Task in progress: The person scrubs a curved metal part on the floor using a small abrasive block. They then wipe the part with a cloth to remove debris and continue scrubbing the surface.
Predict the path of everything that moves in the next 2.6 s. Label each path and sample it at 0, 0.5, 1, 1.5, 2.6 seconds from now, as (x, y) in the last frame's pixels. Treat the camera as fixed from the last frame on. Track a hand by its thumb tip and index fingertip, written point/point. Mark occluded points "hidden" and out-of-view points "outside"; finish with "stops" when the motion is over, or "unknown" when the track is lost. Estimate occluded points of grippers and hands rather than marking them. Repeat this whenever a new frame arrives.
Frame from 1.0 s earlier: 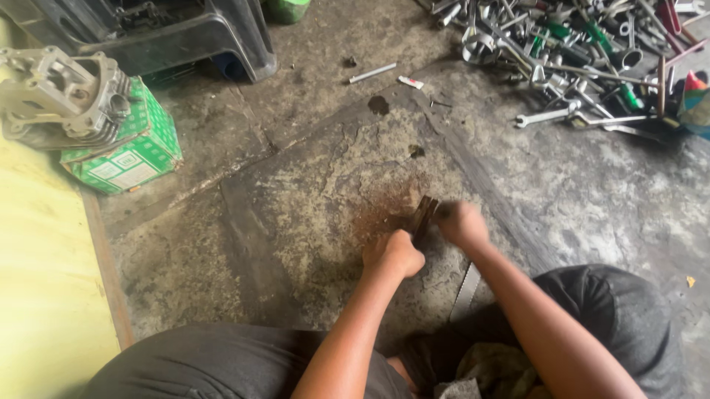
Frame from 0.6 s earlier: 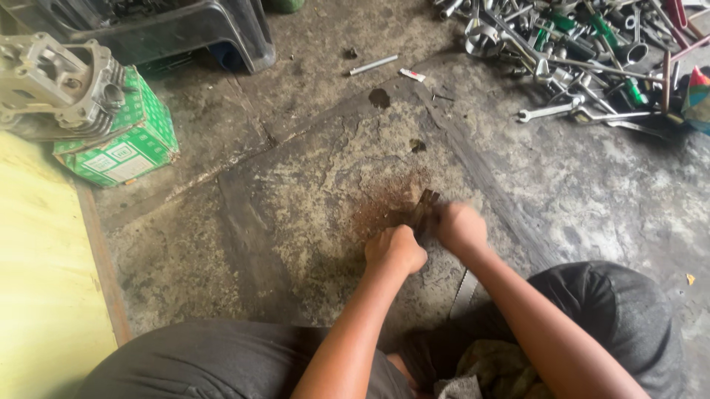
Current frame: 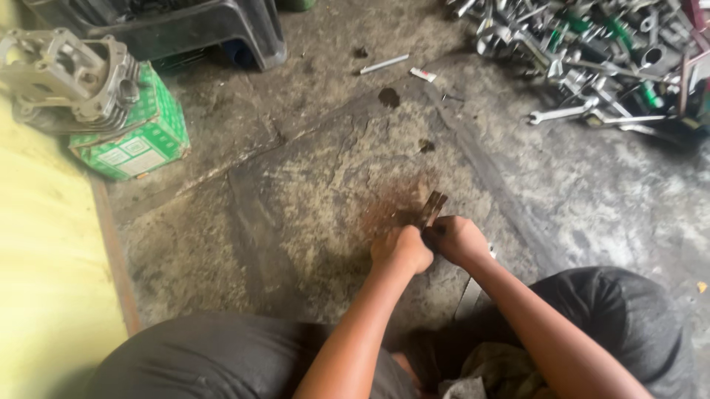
small dark abrasive block: (430, 234) (431, 239) (435, 236) (429, 243) (525, 186)
left hand: (419, 248)/(416, 240) (418, 255)/(414, 247) (419, 257)/(415, 249) (418, 258)/(411, 249) (425, 274)/(415, 264)
right hand: (429, 225)/(436, 223) (430, 229)/(436, 231) (432, 230)/(440, 233) (430, 232)/(437, 233) (525, 182)/(518, 192)

